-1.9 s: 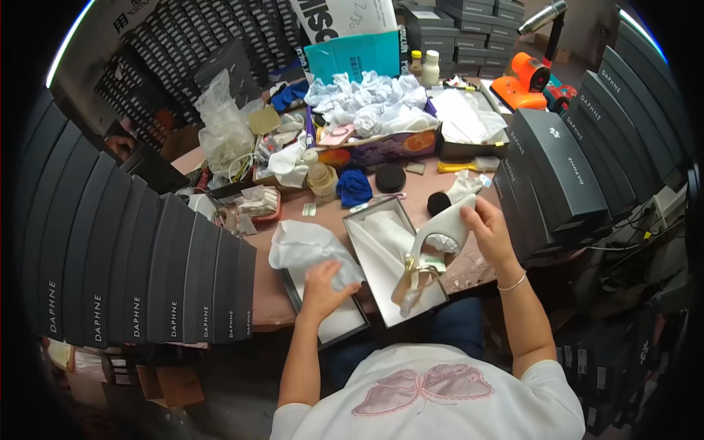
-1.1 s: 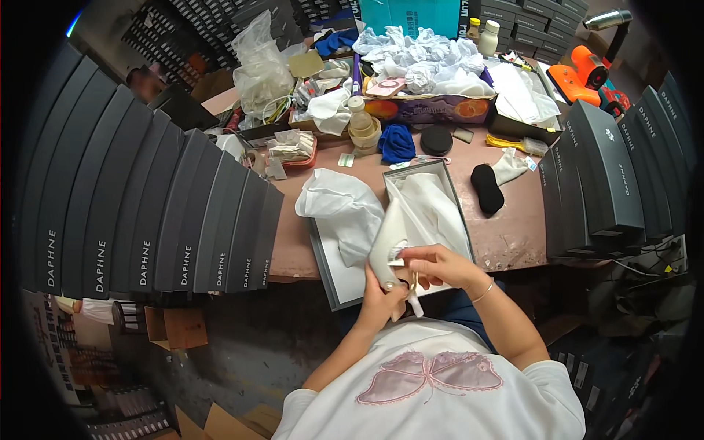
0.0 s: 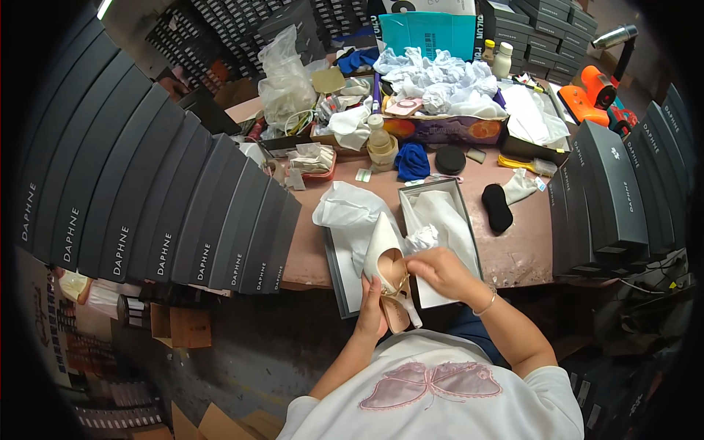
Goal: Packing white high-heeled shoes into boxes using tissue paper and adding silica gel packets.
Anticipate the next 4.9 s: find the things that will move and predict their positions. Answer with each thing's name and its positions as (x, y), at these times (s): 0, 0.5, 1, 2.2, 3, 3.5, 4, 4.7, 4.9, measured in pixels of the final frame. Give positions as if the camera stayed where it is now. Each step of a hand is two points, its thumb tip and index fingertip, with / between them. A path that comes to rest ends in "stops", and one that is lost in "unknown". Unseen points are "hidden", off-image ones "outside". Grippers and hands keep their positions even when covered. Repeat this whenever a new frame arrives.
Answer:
white high-heeled shoe: (387, 269) (388, 291) (398, 304) (388, 305) (397, 298) (401, 306) (392, 295) (350, 277) (360, 272)
crumpled tissue paper wad: (421, 240) (421, 240) (421, 240) (421, 240) (421, 240) (399, 221) hidden hidden hidden
left hand: (372, 277)/(385, 262) (362, 260)/(375, 254) (374, 264)/(386, 256) (371, 271)/(387, 265) (394, 309)/(393, 296) (404, 317)/(397, 296) (398, 312)/(386, 288) (350, 266)/(382, 254) (363, 261)/(398, 249)
right hand: (410, 267)/(409, 267) (374, 305)/(377, 296) (420, 318)/(410, 304) (388, 334)/(391, 316) (391, 339)/(393, 304) (403, 234)/(401, 212) (398, 301)/(389, 283) (406, 320)/(395, 286) (396, 332)/(393, 317)

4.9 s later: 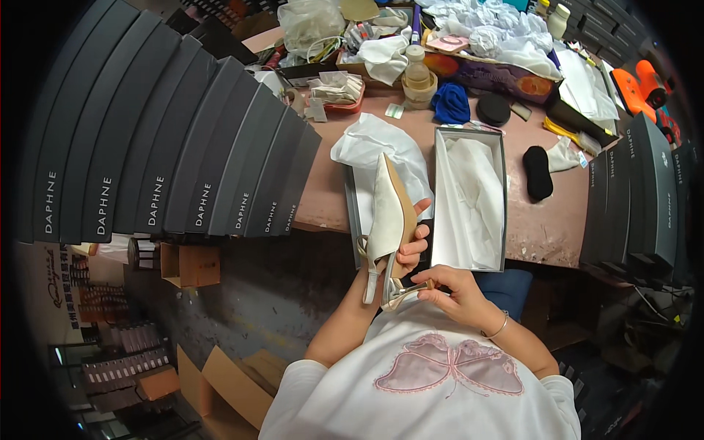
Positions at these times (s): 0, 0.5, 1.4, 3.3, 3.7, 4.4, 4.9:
white high-heeled shoe: (388, 229) (399, 222) (433, 232) (394, 201) stops
white fabric shoe bag: (471, 198) (471, 198) (471, 198) (475, 191) (487, 202) (460, 225) (437, 202)
left hand: (390, 210)/(430, 202) (392, 213)/(437, 205) (357, 245)/(390, 242) (469, 252)/(475, 236) (459, 228)/(466, 211) (425, 197)/(444, 191) (399, 193)/(399, 178)
right hand: (418, 299)/(416, 280) (417, 300)/(417, 284) (475, 221)/(461, 234) (486, 188)/(490, 176) (509, 180)/(506, 177) (463, 171)/(465, 175) (484, 247)/(476, 247)

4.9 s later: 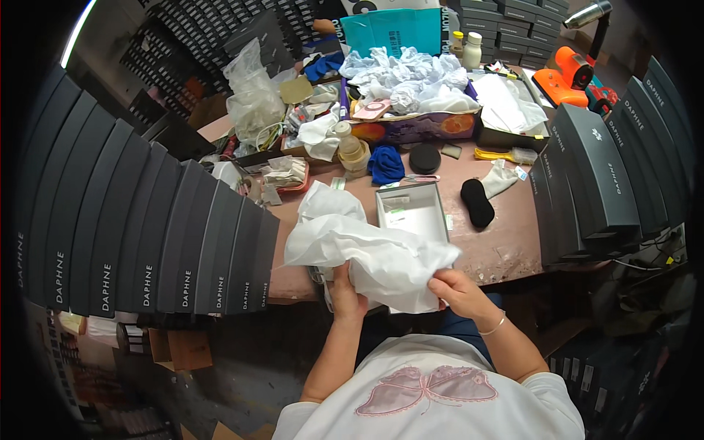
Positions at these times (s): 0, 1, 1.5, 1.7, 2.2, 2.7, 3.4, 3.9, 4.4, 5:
white high-heeled shoe: hidden (480, 230) (467, 231) (421, 294) (380, 280) (377, 271) (359, 281) (389, 300) (380, 303) (369, 295)
white fabric shoe bag: (374, 258) (371, 235) (406, 230) stops
crumpled tissue paper wad: hidden (481, 228) (482, 238) (429, 273) (421, 243) stops
left hand: (345, 258)/(345, 244) (278, 237)/(304, 218) (399, 249)/(395, 221) (425, 279)/(439, 281) (383, 306)/(398, 290) (361, 282)/(392, 275) (347, 257)/(347, 246) (372, 270)/(379, 254) (352, 266)/(359, 256) (344, 263)/(357, 252)
right hand: (429, 285)/(423, 287) (481, 245)/(487, 220) (486, 256)/(492, 219) (445, 260)/(441, 230) (426, 253)/(429, 248) (385, 291)/(381, 278) (349, 306)/(358, 288) (402, 347)/(402, 312) (357, 291)/(376, 286) (372, 329)/(373, 304)

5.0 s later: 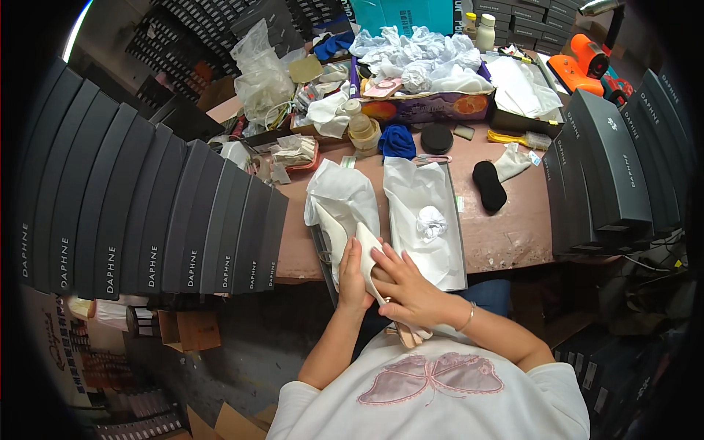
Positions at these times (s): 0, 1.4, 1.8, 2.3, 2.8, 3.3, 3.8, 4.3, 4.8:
white high-heeled shoe: (376, 275) (395, 279) (393, 267) (373, 254) (381, 259) (397, 270) (406, 270) (404, 281) (420, 291)
crumpled tissue paper wad: (430, 222) (398, 295) (391, 261) (386, 262) (380, 264) (375, 266) hidden hidden hidden
left hand: (352, 242)/(366, 231) (405, 319)/(388, 276) (405, 298)/(392, 263) (365, 259)/(398, 242) (373, 266)/(410, 250) (348, 248)/(379, 233) (348, 284)/(381, 276) (317, 290)/(366, 270) (414, 261)/(440, 264)
right hand: (378, 310)/(380, 284) (409, 296)/(406, 281) (395, 265)/(392, 220) (404, 315)/(403, 291) (403, 319)/(401, 305) (451, 264)/(441, 272) (460, 247)/(451, 267) (455, 257)/(453, 277) (463, 240)/(455, 266)

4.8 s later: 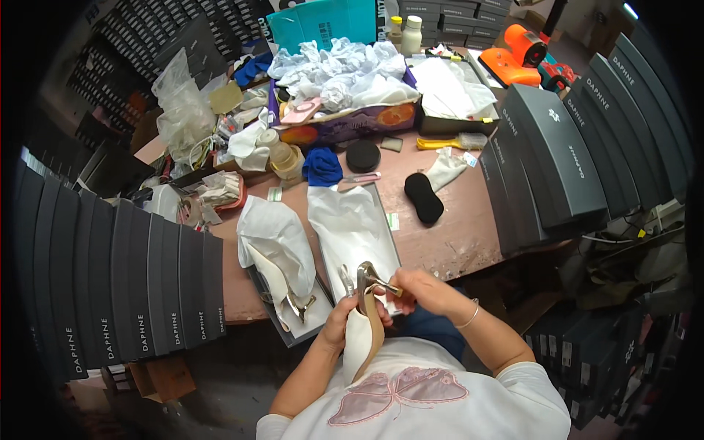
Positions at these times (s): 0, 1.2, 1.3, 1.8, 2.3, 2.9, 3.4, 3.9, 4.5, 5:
white high-heeled shoe: (364, 324) (343, 344) (343, 353) (359, 371) (359, 364) (354, 361) (309, 333) (307, 327) (317, 323) (316, 325)
small white wiping cloth: (445, 168) (412, 260) (392, 288) (368, 321) (388, 305) (390, 300) (347, 254) (320, 199) (288, 149) (305, 132)
left hand: (352, 296)/(380, 292) (336, 311)/(359, 319) (338, 321)/(361, 330) (356, 336)/(376, 344) (357, 338)/(377, 347) (346, 330)/(367, 323) (289, 297)/(314, 303) (286, 291)/(310, 297) (295, 291)/(318, 286) (294, 293)/(316, 287)
right hand: (398, 267)/(395, 293) (415, 236)/(408, 237) (402, 271)/(398, 269) (368, 328)/(367, 318) (378, 308)/(371, 295) (377, 278)/(370, 274) (344, 235)/(351, 235) (304, 175)/(298, 170) (277, 141)/(277, 133) (308, 121)/(314, 107)

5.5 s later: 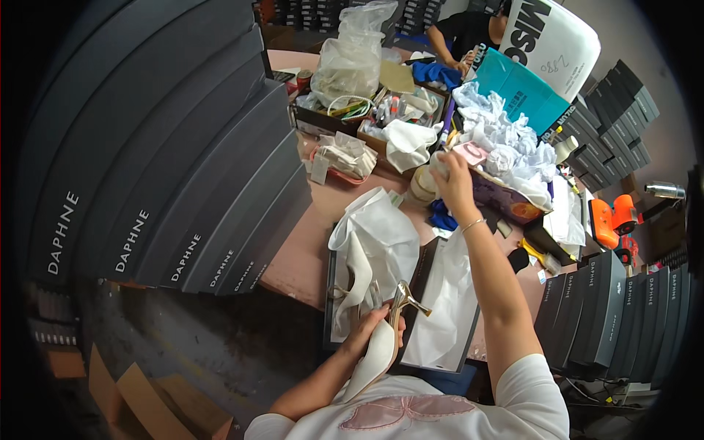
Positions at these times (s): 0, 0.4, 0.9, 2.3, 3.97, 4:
white high-heeled shoe: (380, 344) (369, 371) (373, 411) (368, 411) (380, 396) (380, 395)
small white wiping cloth: (439, 165) (452, 286) (416, 387) (446, 366) (424, 377) (418, 380)
left hand: (384, 305)/(401, 308) (386, 338)/(403, 344) (404, 380)/(410, 379) (401, 405)/(395, 408) (383, 391)/(404, 373) (383, 392)/(404, 374)
right hand: (436, 169)/(442, 157) (452, 275)/(451, 268) (420, 398)/(422, 388) (416, 387)/(420, 383) (429, 377)/(435, 371) (423, 385)/(427, 380)

